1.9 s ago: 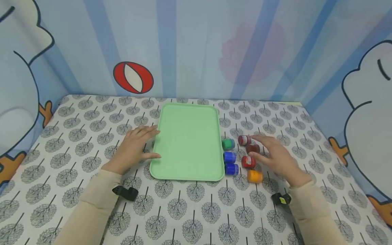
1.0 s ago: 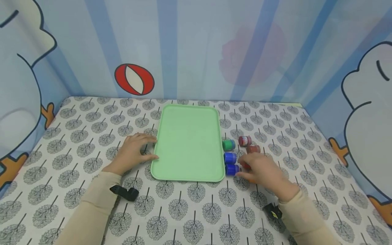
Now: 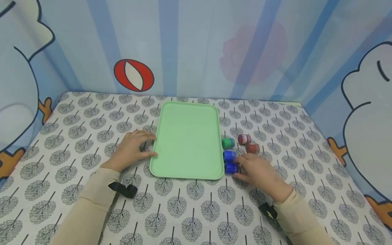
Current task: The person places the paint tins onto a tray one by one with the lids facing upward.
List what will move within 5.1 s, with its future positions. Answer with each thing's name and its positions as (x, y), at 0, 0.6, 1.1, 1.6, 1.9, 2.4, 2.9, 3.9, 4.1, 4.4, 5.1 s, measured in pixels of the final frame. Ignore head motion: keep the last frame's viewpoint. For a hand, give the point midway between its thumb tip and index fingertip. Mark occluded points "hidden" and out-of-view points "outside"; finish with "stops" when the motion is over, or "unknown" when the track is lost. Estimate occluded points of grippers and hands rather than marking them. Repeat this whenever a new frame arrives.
dark blue paint tin: (231, 168) (231, 166) (225, 163) (212, 165) (205, 167) (200, 168) stops
right hand: (231, 166) (229, 163) (221, 159) (209, 161) (202, 162) (197, 164) (196, 163) (208, 154) (216, 152) (223, 151) (227, 155)

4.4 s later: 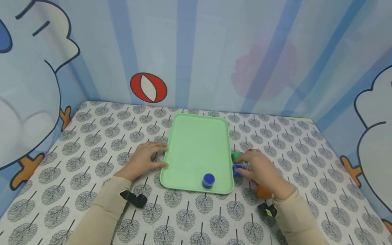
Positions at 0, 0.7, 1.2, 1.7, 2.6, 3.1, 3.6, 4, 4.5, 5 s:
blue paint tin: (239, 170) (239, 171) (239, 170) (238, 169) (235, 166) (230, 166) (222, 166) (216, 166) (212, 167) (210, 167)
right hand: (232, 164) (237, 167) (237, 167) (236, 165) (232, 161) (226, 161) (219, 162) (214, 162) (209, 162) (207, 163)

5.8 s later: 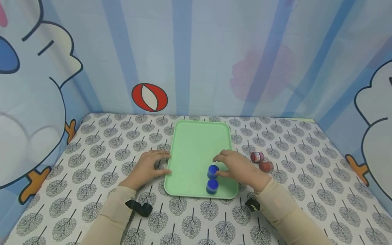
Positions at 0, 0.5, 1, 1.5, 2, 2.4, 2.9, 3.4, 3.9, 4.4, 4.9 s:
right hand: (212, 164) (221, 159) (232, 156) (237, 156) (239, 158) (238, 158) (238, 159) (238, 158) (238, 157) (236, 154) (230, 154)

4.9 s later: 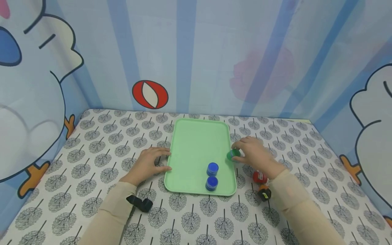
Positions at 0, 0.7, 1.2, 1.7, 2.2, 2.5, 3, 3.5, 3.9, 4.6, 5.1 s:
green paint tin: (233, 155) (220, 158) (215, 158) stops
right hand: (229, 152) (217, 155) (213, 155) (210, 156) (210, 155) (211, 155) (215, 152) (225, 150) (233, 149) (246, 149) (252, 150)

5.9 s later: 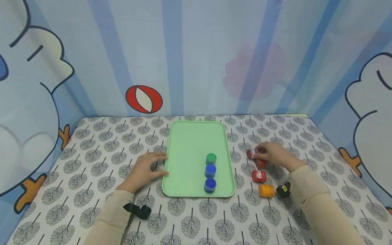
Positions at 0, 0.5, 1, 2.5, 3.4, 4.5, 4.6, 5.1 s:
dark red paint tin with white label: (253, 154) (252, 153) (252, 149) (228, 148) (224, 150) stops
right hand: (249, 151) (248, 152) (245, 149) (222, 148) (219, 148) (221, 147) (222, 147) (227, 147)

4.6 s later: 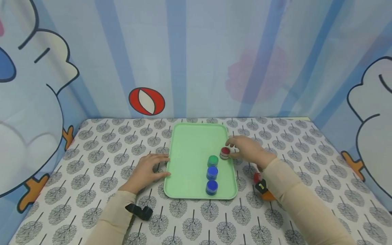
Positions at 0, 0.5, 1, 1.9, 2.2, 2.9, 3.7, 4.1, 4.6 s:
reddish-brown paint tin: (263, 166) (263, 166) (263, 166) (263, 166) (263, 166) (264, 166) (265, 165) (265, 161) (261, 159)
right hand: (224, 149) (229, 150) (236, 149) (252, 153) (257, 155) (262, 161) (262, 162) (261, 158) (256, 156)

